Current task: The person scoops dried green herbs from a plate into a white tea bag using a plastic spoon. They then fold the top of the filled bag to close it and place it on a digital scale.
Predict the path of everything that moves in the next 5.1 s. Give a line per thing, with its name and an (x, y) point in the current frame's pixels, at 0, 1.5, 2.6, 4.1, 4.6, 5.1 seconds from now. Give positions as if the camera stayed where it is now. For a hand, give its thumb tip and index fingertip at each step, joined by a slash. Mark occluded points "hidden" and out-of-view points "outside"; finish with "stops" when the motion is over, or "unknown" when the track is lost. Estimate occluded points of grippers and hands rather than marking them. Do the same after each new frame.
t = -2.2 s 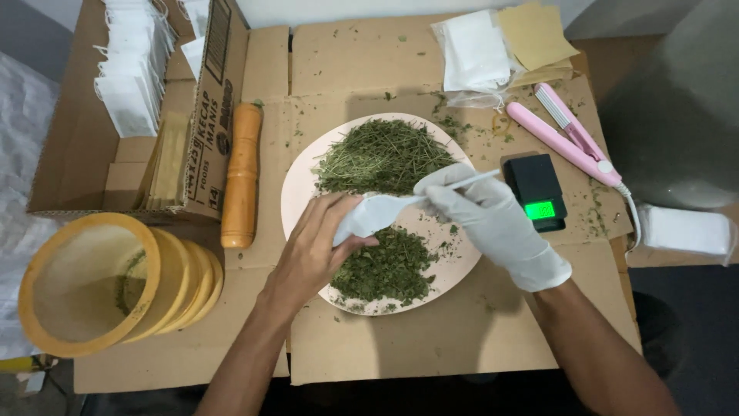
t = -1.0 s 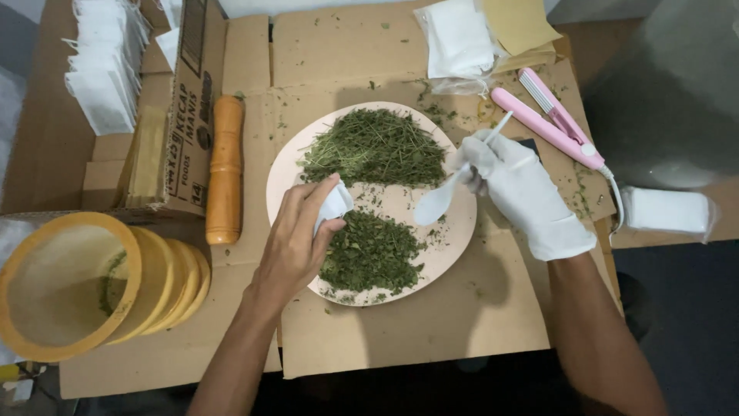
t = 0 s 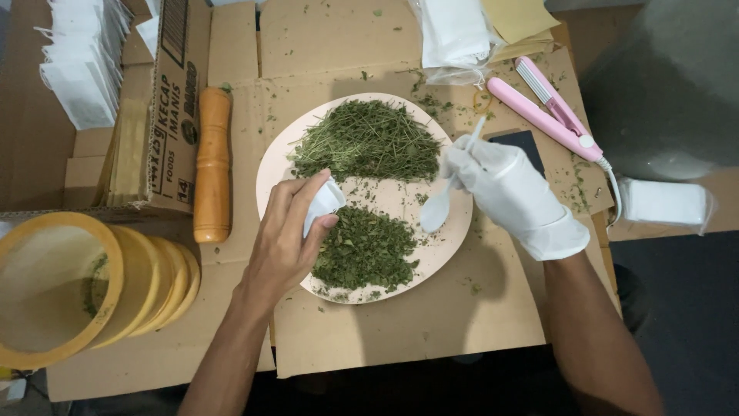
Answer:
white plastic spoon: (447, 190) (440, 172) (469, 154) (432, 164) (376, 174) (339, 167)
left hand: (333, 218)/(327, 174) (332, 217)/(326, 175) (331, 218)/(326, 175) (349, 229)/(336, 184) (348, 227)/(335, 186) (324, 225)/(319, 176)
right hand: (447, 153)/(444, 171) (438, 152)/(435, 168) (458, 141)/(451, 152) (450, 133)/(434, 150) (387, 146)/(374, 162) (335, 165)/(319, 171)

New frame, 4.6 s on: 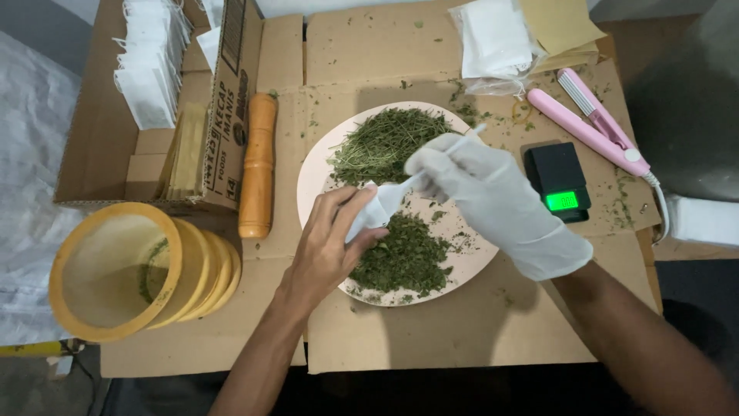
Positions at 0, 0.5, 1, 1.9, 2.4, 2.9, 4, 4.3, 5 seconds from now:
white tea bag: (367, 214) (358, 205) (352, 208) (357, 206) (360, 208) (361, 210) (363, 213) (361, 212) (361, 206)
white plastic spoon: (415, 180) (381, 172) (370, 191) (475, 186) (473, 211) (481, 193) (391, 178) (401, 175) (405, 196)
left hand: (383, 232)/(373, 192) (362, 228)/(359, 182) (369, 221)/(339, 172) (376, 216)/(352, 170) (380, 222)/(362, 177) (384, 226)/(362, 180) (388, 231)/(365, 186) (385, 234)/(366, 180) (379, 222)/(353, 172)
right hand: (428, 154)/(413, 169) (378, 171)/(362, 176) (389, 179)/(412, 200) (492, 175)/(478, 179) (473, 192)/(463, 193) (498, 173)/(480, 183) (375, 183)/(373, 209) (388, 166)/(385, 187) (455, 206)/(416, 209)

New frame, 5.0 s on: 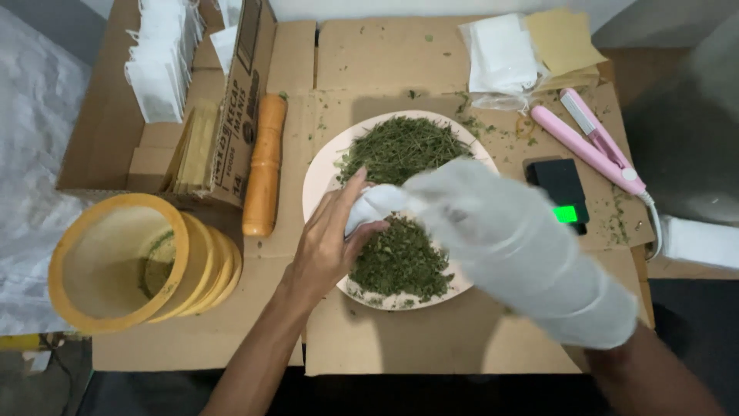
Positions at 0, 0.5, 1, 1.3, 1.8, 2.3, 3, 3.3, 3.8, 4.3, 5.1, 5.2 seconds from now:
white tea bag: (367, 208) (361, 208) (363, 208) (368, 210) (370, 213) (366, 210) (366, 209) (364, 209) (365, 208) (382, 198) (376, 209) (375, 209)
white plastic spoon: (409, 201) (478, 195) (473, 216) (486, 198) (441, 185) (389, 190) (467, 209) (455, 220) hidden hidden hidden hidden
left hand: (383, 225)/(362, 173) (379, 224)/(359, 174) (382, 228)/(361, 176) (388, 231)/(366, 175) (391, 230)/(373, 177) (387, 232)/(367, 176) (385, 225)/(364, 174) (387, 225)/(361, 170) (386, 225)/(368, 173) (381, 217)/(375, 181) stops
right hand: (459, 213)/(419, 214) (492, 183)/(481, 196) (480, 198)/(472, 202) (506, 175)/(495, 186) (454, 166)/(442, 173) (386, 189)/(379, 184) (471, 221)/(471, 199) (478, 261)/(492, 218) (377, 210)/(384, 208) (409, 191)/(407, 182) (382, 203)/(383, 191) (377, 200)/(377, 191)

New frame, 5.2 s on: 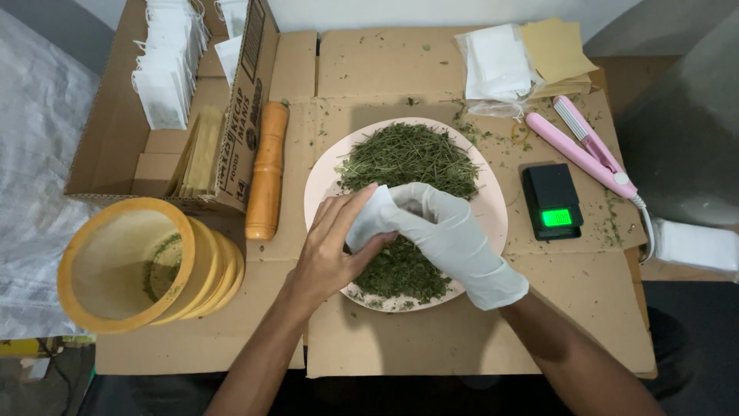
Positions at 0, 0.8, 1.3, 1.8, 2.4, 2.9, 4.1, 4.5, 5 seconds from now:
white tea bag: (372, 217) (374, 217) (360, 211) (352, 205) (368, 215) (373, 220) (374, 214) (368, 212) (367, 212)
white plastic spoon: hidden (446, 226) (444, 211) (461, 197) (455, 225) (474, 204) (413, 199) (471, 186) (475, 204)
left hand: (388, 236)/(375, 190) (390, 232)/(378, 191) (376, 226)/(359, 188) (369, 216)/(350, 180) (381, 231)/(370, 192) (385, 237)/(376, 197) (379, 231)/(371, 191) stops
right hand: (373, 208)/(374, 199) (471, 251)/(480, 231) (461, 238)/(455, 203) (477, 177)/(466, 181) (456, 197)/(450, 209) (501, 171)/(488, 182) (398, 185)/(425, 226) (485, 156)/(471, 166) (485, 181)/(480, 190)

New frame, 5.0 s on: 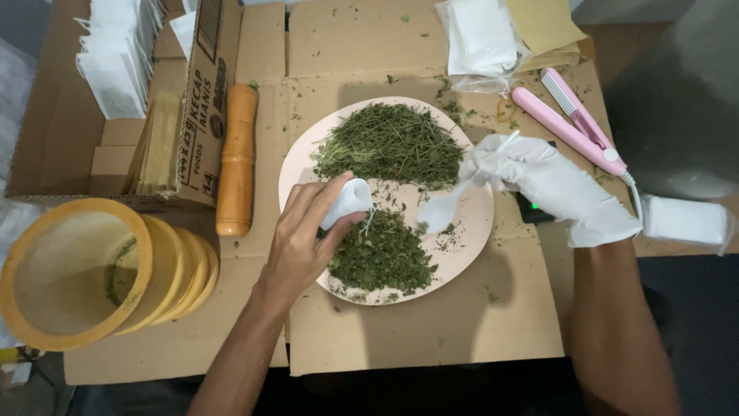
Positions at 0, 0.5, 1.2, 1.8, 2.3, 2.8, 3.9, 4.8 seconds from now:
white tea bag: (348, 201) (349, 201) (354, 201) (349, 209) (340, 205) (319, 201) (388, 171) (386, 188)
white plastic spoon: (461, 188) (453, 205) (444, 154) (376, 193) (442, 174) (436, 239) stops
left hand: (360, 218)/(349, 177) (363, 220)/(346, 173) (365, 220)/(353, 180) (373, 226)/(350, 176) (350, 212)/(341, 173) (326, 195)/(325, 171) (371, 172)/(378, 170) (371, 190)/(374, 190)
right hand: (472, 163)/(467, 172) (459, 165)/(454, 175) (476, 120)/(456, 130) (371, 186)/(401, 207) (477, 167)/(461, 161) (434, 277)/(431, 211) (359, 191)/(368, 165) (368, 213)/(360, 187)

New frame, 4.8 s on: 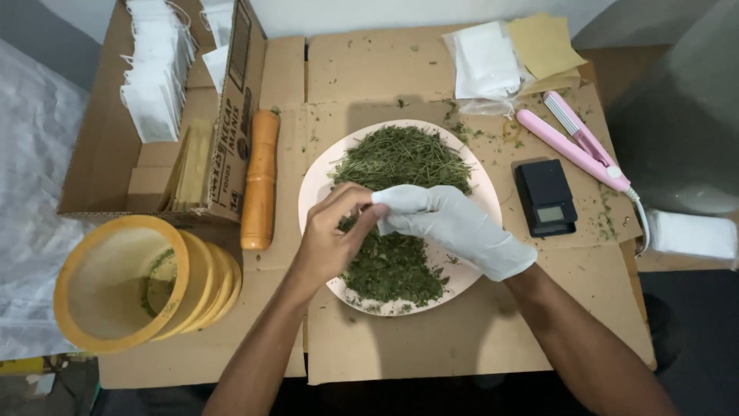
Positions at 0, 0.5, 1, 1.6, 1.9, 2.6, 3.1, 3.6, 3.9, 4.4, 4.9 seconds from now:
white tea bag: (397, 205) (391, 202) (390, 203) (401, 228) (401, 235) (396, 220) (395, 212) (385, 201) (364, 190) (364, 189) (368, 194)
left hand: (383, 206)/(386, 206) (376, 207)/(369, 216) (374, 210)/(364, 222) (387, 231)/(379, 240) (386, 223)/(380, 232) (379, 217)/(382, 215) (376, 221)/(380, 217) (378, 221)/(380, 215) (362, 201)/(364, 189) (358, 204)/(346, 188) (367, 207)/(364, 184)
right hand: (380, 228)/(373, 204) (380, 237)/(376, 218) (397, 233)/(398, 214) (391, 225)/(391, 217) (398, 224)/(394, 217) (396, 212)/(392, 206) (400, 208)/(399, 209) (381, 232)/(380, 212) (440, 207)/(435, 187) (558, 212)/(561, 190) (525, 188)/(525, 168)

